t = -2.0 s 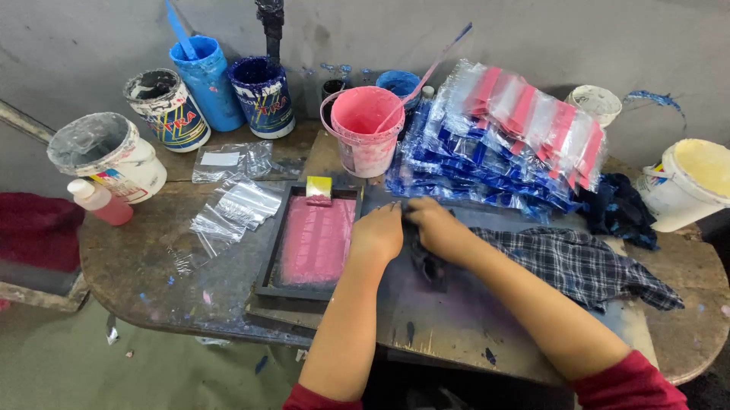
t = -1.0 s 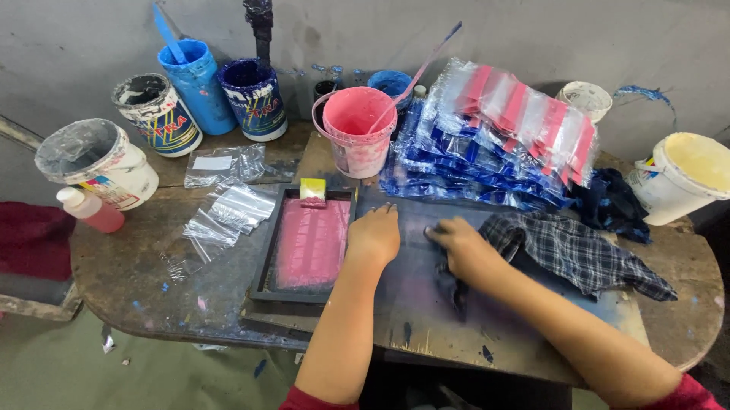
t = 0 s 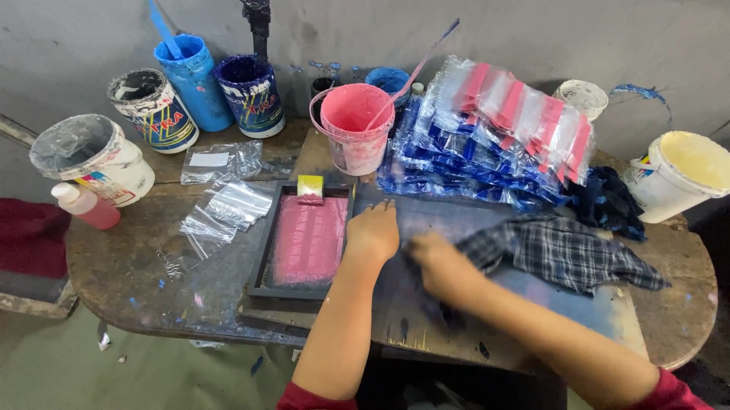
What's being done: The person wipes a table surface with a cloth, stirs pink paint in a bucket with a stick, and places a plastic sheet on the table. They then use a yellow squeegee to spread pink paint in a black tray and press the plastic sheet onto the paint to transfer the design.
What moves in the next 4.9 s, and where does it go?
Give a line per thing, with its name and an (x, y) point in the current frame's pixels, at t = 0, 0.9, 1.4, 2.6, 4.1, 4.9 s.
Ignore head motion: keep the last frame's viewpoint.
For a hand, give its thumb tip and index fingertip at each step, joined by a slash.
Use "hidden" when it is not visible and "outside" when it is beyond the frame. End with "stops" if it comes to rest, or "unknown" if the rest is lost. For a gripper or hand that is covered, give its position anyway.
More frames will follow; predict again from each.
dark plaid cloth: (536, 251) (549, 273) (600, 261) (569, 272) (567, 275) (587, 263)
left hand: (376, 236)/(390, 203) (449, 240)/(457, 220) (459, 233)/(463, 221) (442, 234)/(463, 226) (465, 242)/(464, 226) (434, 243)/(463, 223)
right hand: (418, 260)/(406, 260) (497, 334)/(465, 331) (576, 286)/(550, 276) (481, 309)/(474, 306) (506, 344)/(490, 340) (552, 309)/(527, 299)

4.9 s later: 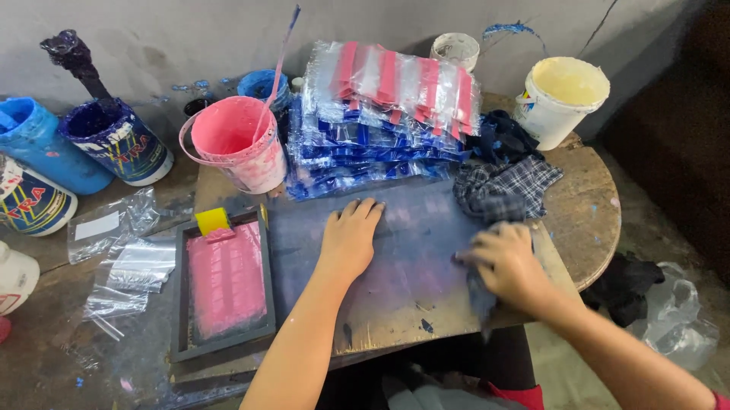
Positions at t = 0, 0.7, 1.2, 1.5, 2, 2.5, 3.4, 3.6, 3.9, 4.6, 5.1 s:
dark plaid cloth: (498, 207) (521, 169) (526, 161) (529, 166) (543, 167) stops
pink paint bucket: (240, 145) (240, 145) (240, 145) (240, 145) (240, 145) (240, 145) (241, 147) (232, 141) (294, 135) (370, 172) (368, 174)
pink-coated stirring stick: (277, 75) (277, 75) (277, 75) (277, 75) (277, 75) (277, 75) (278, 80) (279, 67) (380, 87) (453, 173) (454, 202)
black screen frame tray with pink paint: (225, 282) (225, 282) (225, 282) (225, 282) (225, 282) (211, 274) stops
left hand: (359, 234)/(381, 205) (360, 227)/(382, 206) (360, 226)/(382, 205) (365, 233)/(373, 213) (231, 372)/(167, 293) (197, 351)/(131, 289) (269, 192)/(213, 156) (268, 193)/(214, 156) (333, 189)/(254, 149) (403, 211)/(348, 163) (402, 200)/(345, 149)
right hand: (481, 259)/(458, 257) (530, 167)/(524, 152) (543, 180)/(536, 162) (553, 170)/(537, 154) (377, 265)/(349, 263) (286, 284)/(257, 272) (287, 181)/(277, 141) (294, 180)/(279, 141) (362, 192)/(340, 154) (454, 151)/(444, 136) (458, 202)/(448, 180)

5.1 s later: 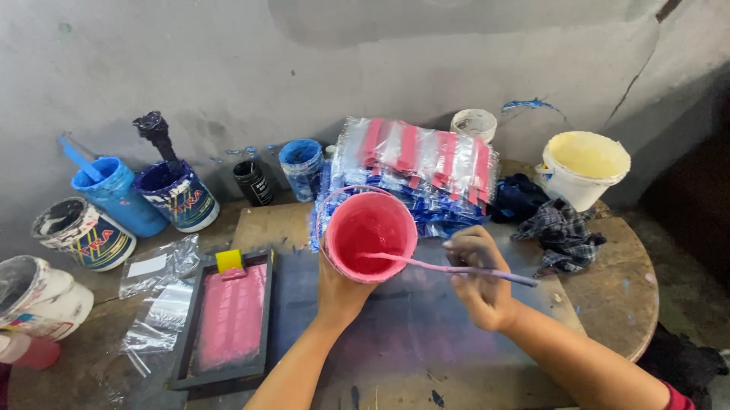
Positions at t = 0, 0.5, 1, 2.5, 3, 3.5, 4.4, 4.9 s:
pink paint bucket: (370, 237) (362, 234) (387, 253) stops
pink-coated stirring stick: (448, 269) (443, 264) (446, 289) (445, 295) (443, 298) (452, 297) (426, 314) (429, 321)
left hand: (403, 263)/(352, 214) (379, 251)/(338, 211) (392, 282)/(357, 225) (385, 276)/(356, 221) (383, 274)/(358, 223) (375, 270)/(351, 221) stops
right hand: (454, 269)/(445, 247) (473, 245)/(452, 250) (459, 281)/(439, 275) (450, 294)/(446, 301) (449, 298)/(444, 300) (463, 295)/(457, 301) (433, 315)/(432, 322) (436, 322)/(439, 338)

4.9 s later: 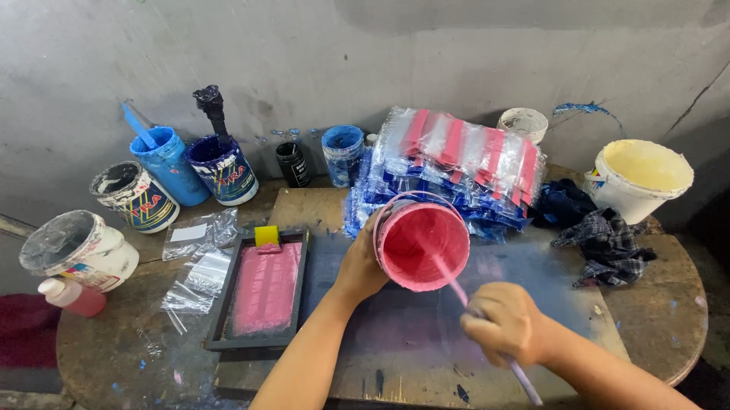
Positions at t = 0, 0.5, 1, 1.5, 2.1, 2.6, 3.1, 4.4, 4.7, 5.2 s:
pink-coated stirring stick: (473, 311) (481, 305) (483, 301) (470, 297) (489, 300) (493, 295) (494, 294) (479, 310) (477, 301) (484, 315)
right hand: (474, 315)/(474, 332) (485, 302)/(482, 321) (493, 302)/(486, 315) (479, 297)/(469, 307) (489, 288)/(475, 300) (500, 290)/(491, 301) (500, 284)/(491, 298) (480, 303)/(478, 319) (486, 298)/(475, 309) (490, 304)/(485, 323)

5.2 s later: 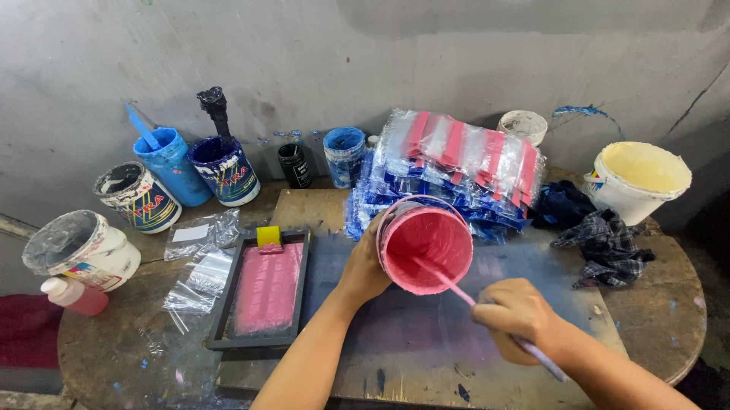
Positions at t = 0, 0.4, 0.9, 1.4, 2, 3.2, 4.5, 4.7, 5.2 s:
pink-coated stirring stick: (485, 313) (466, 300) (468, 310) (469, 310) (466, 315) (479, 312) (490, 296) (486, 294) (493, 288)
right hand: (491, 301)/(486, 321) (463, 303)/(465, 313) (469, 314)/(470, 327) (467, 318)/(470, 328) (466, 334)/(474, 342) (486, 304)/(481, 323) (495, 285)/(484, 293) (494, 285)/(479, 293) (493, 280)/(484, 285)

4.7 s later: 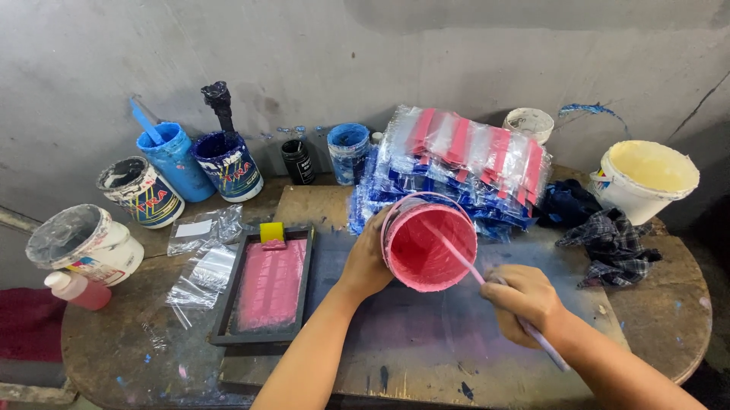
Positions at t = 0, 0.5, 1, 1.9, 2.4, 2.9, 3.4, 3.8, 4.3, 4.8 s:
pink-coated stirring stick: (493, 293) (499, 287) (501, 288) (502, 299) (476, 288) (480, 308) (485, 313) (489, 309) (483, 312) (481, 315)
right hand: (501, 283)/(486, 292) (500, 278)/(490, 284) (502, 277)/(490, 285) (513, 288)/(499, 305) (481, 289)/(467, 291) (489, 301)/(481, 319) (494, 307)/(487, 324) (497, 301)/(485, 315) (488, 306)/(485, 324) (486, 306)/(476, 318)

